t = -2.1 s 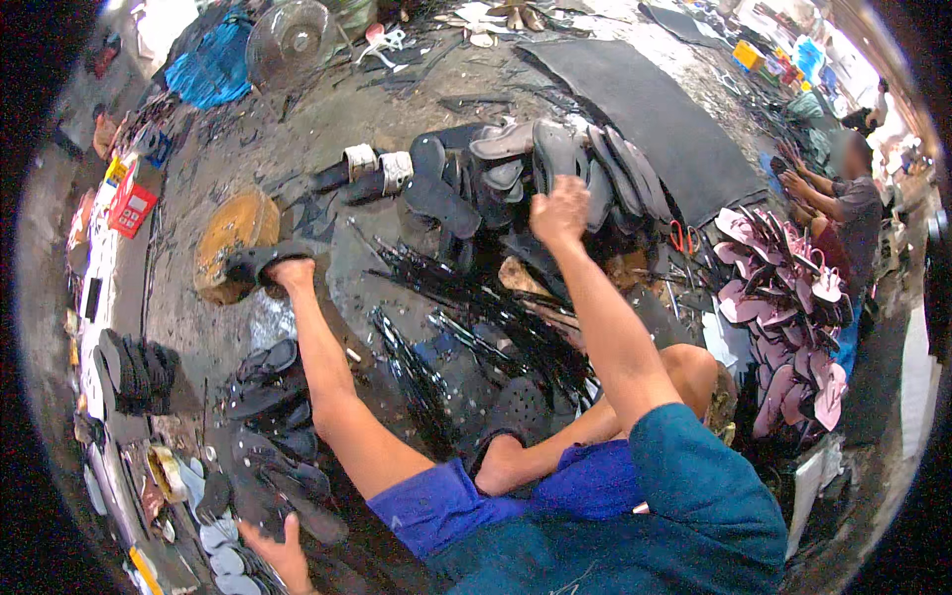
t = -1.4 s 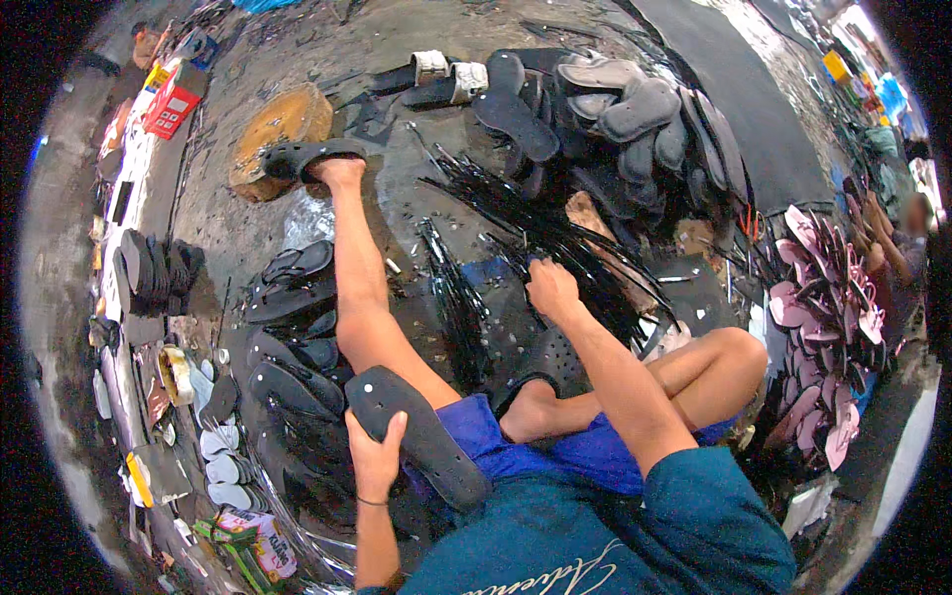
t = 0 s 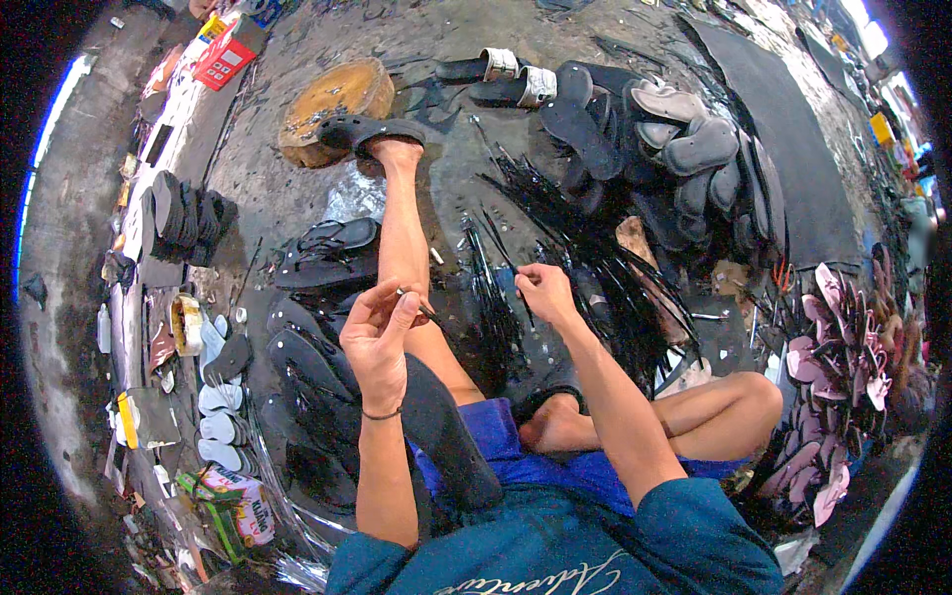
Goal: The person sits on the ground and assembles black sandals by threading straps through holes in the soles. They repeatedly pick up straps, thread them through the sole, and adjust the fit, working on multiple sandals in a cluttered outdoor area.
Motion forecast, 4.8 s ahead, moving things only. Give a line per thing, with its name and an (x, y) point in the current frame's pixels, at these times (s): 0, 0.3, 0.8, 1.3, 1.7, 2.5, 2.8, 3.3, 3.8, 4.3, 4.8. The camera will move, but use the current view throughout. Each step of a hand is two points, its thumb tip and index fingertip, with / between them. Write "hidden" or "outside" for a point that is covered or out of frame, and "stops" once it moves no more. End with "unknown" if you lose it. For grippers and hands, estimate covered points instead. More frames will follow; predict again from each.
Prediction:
black sandal sole: (446, 434) (446, 434) (446, 434) (446, 434) (446, 434) (470, 420) (477, 414) (490, 421) (563, 452) (512, 391) (448, 324)
thin black strap: (430, 315) (450, 323) (478, 353) (500, 376) (496, 371) (509, 420) (510, 420) (514, 429) (507, 394) (501, 358) (494, 322)
thin black strap: (509, 265) (503, 301) (497, 370) (515, 387) (512, 382) (524, 423) (522, 424) (522, 434) (518, 400) (513, 364) (508, 326)
left hand: (406, 298)/(396, 280) (436, 291)/(424, 272) (425, 299)/(418, 275) (457, 318)/(452, 301) (482, 382)/(474, 359) (470, 436)/(450, 412) (479, 436)/(464, 415) (486, 442)/(478, 419) (548, 486)/(537, 473) (479, 458)/(470, 430) (487, 397)/(426, 338)
right hand: (515, 277)/(517, 271) (513, 309)/(508, 300) (523, 384)/(515, 376) (523, 393)/(516, 375) (498, 377)/(499, 363) (489, 432)/(497, 416) (489, 422)/(500, 409) (512, 448)/(509, 428) (571, 463)/(567, 446) (588, 354)/(592, 345) (517, 400)/(524, 395)

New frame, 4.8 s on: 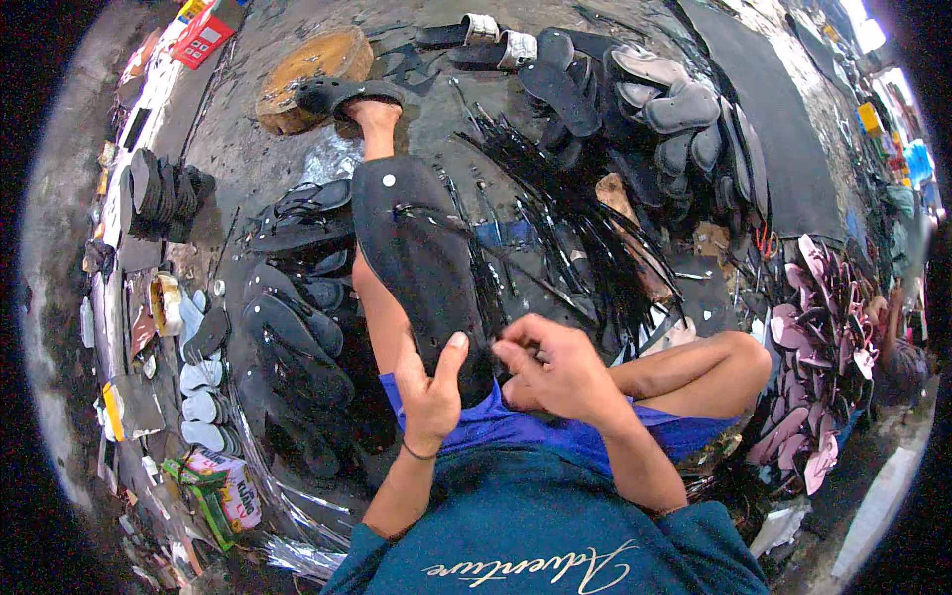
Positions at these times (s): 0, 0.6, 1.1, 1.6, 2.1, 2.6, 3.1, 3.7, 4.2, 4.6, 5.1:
black sandal sole: (425, 275) (434, 272) (471, 290) (417, 375) (439, 385) (445, 388) (453, 387) (533, 365) (517, 335) (461, 301) (323, 392)
thin black strap: (473, 268) (487, 275) (505, 298) hidden hidden hidden hidden (519, 351) (498, 326) (432, 289) hidden
thin black strap: (488, 271) (523, 294) (544, 317) (489, 351) (461, 374) (483, 386) (491, 381) (567, 340) (546, 323) (471, 282) hidden
left hand: (468, 345)/(403, 286) (478, 344)/(462, 320) (473, 367)/(460, 343) (385, 370)/(379, 354) (444, 395)/(438, 383) (454, 401)/(447, 373) (462, 404)/(456, 380) (479, 432)/(487, 402) (518, 377)/(503, 340) (475, 338)/(439, 283) (287, 437)/(228, 435)
right hand: (499, 349)/(506, 345) (494, 350)/(505, 334) (526, 321)/(545, 279) (492, 356)/(490, 333) (474, 389)/(475, 374) (467, 390)/(477, 378) (478, 390)/(485, 379) (514, 297)/(529, 275) (495, 289)/(497, 254) (494, 345)/(484, 344) (570, 126)/(581, 108)

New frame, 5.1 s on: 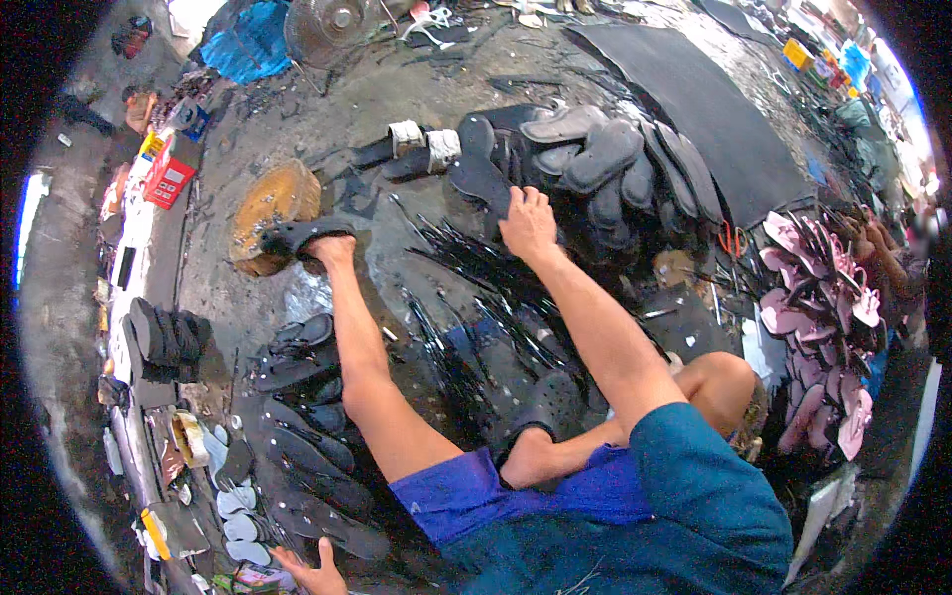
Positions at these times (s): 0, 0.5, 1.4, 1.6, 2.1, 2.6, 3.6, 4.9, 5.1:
black sandal sole: (480, 168) (356, 414) (431, 497) (431, 497) (431, 497) (431, 497) (426, 482) (468, 457) (479, 455)
thin black strap: hidden hidden (391, 386) (389, 380) (412, 408) (418, 400) (433, 423) (489, 458) (498, 459)
thin black strap: hidden hidden (468, 332) (468, 357) (436, 421) (431, 407) (448, 426) (500, 461) (508, 462)
left hand: (322, 542)/(269, 545) (329, 415)/(303, 402) (343, 360)/(330, 355) (354, 362)/(345, 352) (382, 376)/(368, 366) (407, 401)/(386, 374) (402, 470)/(362, 449) (465, 476)/(455, 458) (474, 477)/(467, 460)
right hand: (509, 215)/(514, 193) (442, 403)/(435, 375) (493, 365)/(483, 356) (474, 352)/(466, 347) (422, 412)/(424, 403) (437, 414)/(434, 399) (440, 432)/(433, 419) (490, 464)/(484, 445) (500, 469)/(490, 452)

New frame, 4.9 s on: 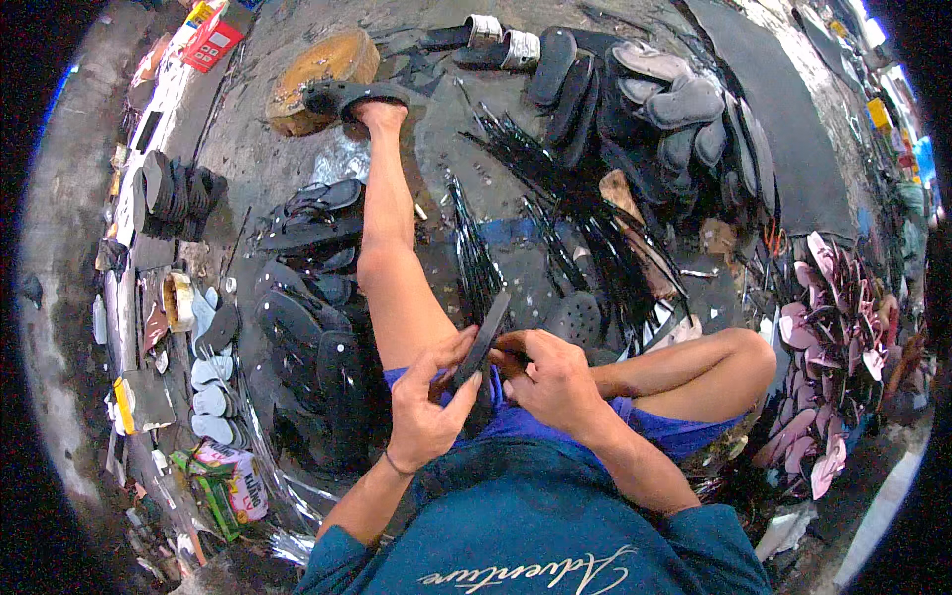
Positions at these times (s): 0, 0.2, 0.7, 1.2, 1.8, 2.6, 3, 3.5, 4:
black sandal sole: (480, 351) (493, 352) (519, 358) (504, 320) (439, 248) (454, 243) (449, 252) (480, 267) (458, 298)
thin black strap: (506, 357) (515, 361) (552, 354) (523, 301) (489, 239) (514, 236) (501, 262) (520, 277) (492, 310)
thin black strap: (516, 363) (525, 367) (566, 358) (547, 306) (518, 235) (524, 231) (519, 260) (561, 301) (533, 282)
left hand: (476, 371)/(471, 347) (485, 375)/(483, 352) (512, 380)/(495, 362) (443, 384)/(443, 352) (470, 315)/(457, 286) (482, 328)/(466, 304) (483, 335)/(466, 305) (472, 358)/(457, 321) (417, 365)/(397, 327)
right hand: (505, 364)/(504, 341) (514, 373)/(508, 350) (554, 362)/(556, 341) (578, 293)/(584, 284) (509, 330)/(516, 325) (508, 313)/(530, 314) (503, 344)/(508, 315) (544, 288)/(550, 265) (519, 342)/(528, 281)

